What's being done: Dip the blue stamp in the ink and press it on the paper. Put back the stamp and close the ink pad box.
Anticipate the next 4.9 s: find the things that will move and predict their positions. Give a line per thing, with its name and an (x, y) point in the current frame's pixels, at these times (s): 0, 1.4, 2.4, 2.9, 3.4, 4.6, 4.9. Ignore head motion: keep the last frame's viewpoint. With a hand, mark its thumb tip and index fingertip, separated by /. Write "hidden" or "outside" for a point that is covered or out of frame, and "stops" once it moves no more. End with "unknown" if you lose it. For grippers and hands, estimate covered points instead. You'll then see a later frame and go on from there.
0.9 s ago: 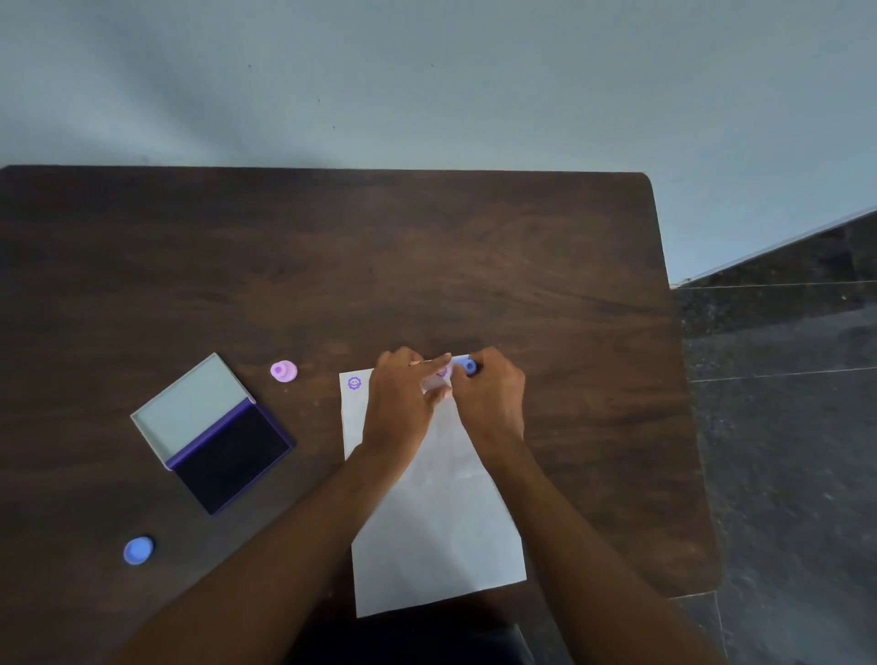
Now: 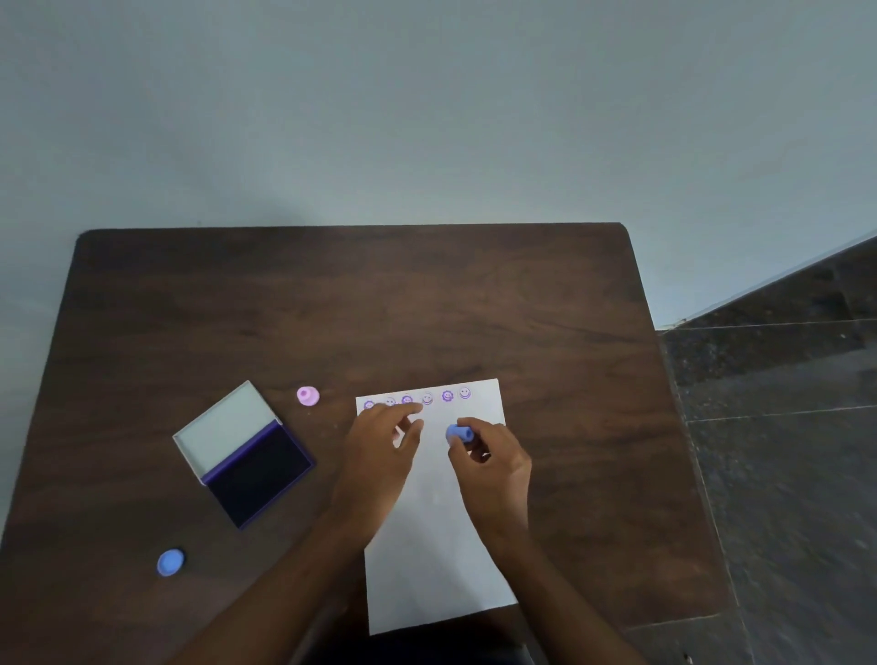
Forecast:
blue stamp: (460, 433) (219, 524) (205, 544) (201, 546) (250, 499) (322, 403) (313, 403)
round blue stamp cap: (170, 562) (157, 571) (212, 547) (190, 554) (243, 504) hidden hidden
left hand: (420, 419)/(411, 405) (168, 572)/(133, 561) (220, 555)/(214, 550) (202, 566)/(189, 552) (245, 525)/(225, 493) (257, 449)/(248, 427) (212, 456)/(206, 437)
right hand: (452, 436)/(458, 426) (218, 527)/(222, 507) (205, 546)/(214, 532) (201, 547)/(206, 536) (246, 499)/(258, 485) (316, 407)/(330, 399) (302, 397)/(305, 383)

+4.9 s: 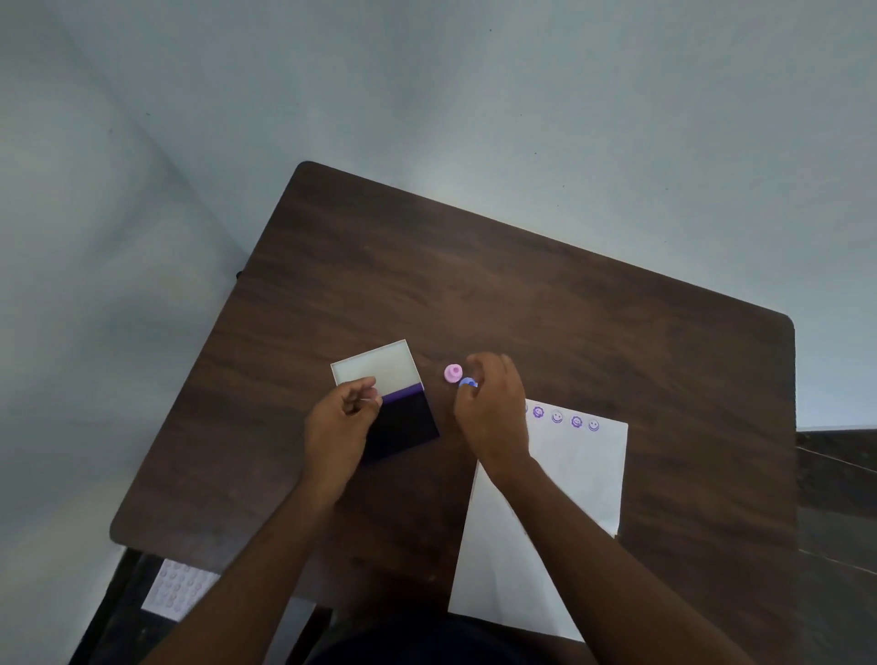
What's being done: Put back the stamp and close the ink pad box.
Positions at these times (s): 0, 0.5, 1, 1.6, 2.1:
purple ink pad box with white lid: (386, 399) (385, 402) (383, 403) (393, 429) (394, 433)
left hand: (375, 398)/(371, 378) (337, 395)/(323, 376) (318, 389)/(330, 376) (334, 444)/(350, 435) (338, 428)/(350, 423)
right hand: (467, 375)/(471, 364) (410, 379)/(407, 361) (424, 370)/(415, 354) (444, 416)/(437, 410) (449, 400)/(445, 414)

